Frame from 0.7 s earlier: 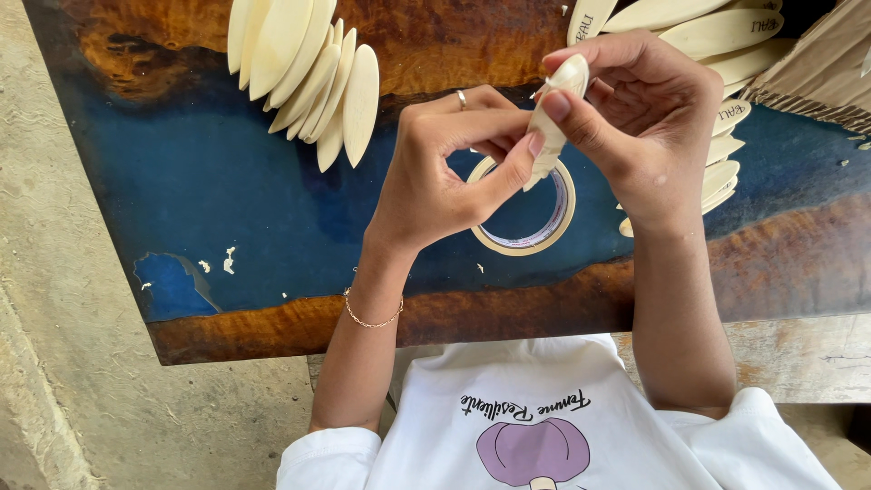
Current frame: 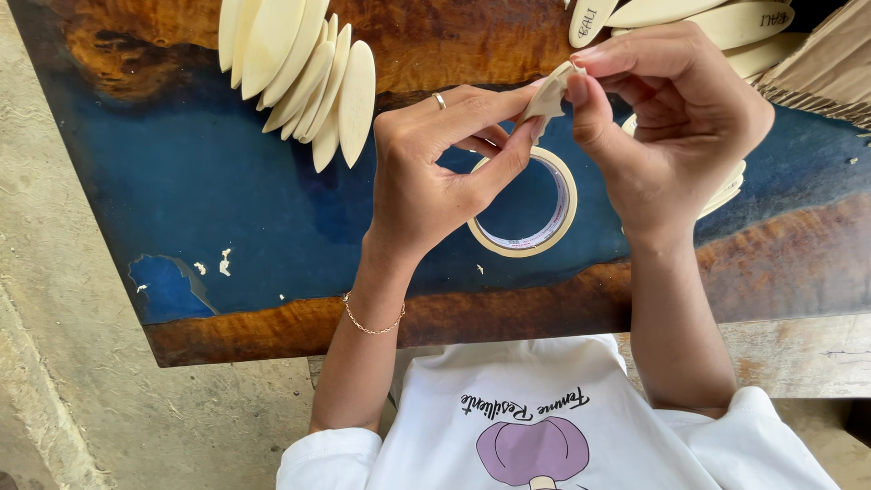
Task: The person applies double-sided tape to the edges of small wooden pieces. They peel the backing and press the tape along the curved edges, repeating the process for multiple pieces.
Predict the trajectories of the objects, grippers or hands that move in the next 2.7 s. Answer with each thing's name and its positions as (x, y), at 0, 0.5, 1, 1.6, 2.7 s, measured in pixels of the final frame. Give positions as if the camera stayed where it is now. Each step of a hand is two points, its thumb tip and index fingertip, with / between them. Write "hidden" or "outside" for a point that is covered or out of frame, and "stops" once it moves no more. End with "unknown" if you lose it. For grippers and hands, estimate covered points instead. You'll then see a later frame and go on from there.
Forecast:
small taped wooden surfboard piece: (544, 106) (544, 109) (532, 109) (506, 140) (498, 156)
left hand: (538, 123)/(542, 91) (541, 128)/(545, 92) (531, 120)/(549, 75) (520, 105)/(525, 76) (508, 111)/(523, 92)
right hand: (572, 71)/(590, 64) (573, 65)/(597, 66) (568, 78)/(589, 75) (573, 79)/(548, 89) (650, 47)/(612, 40)

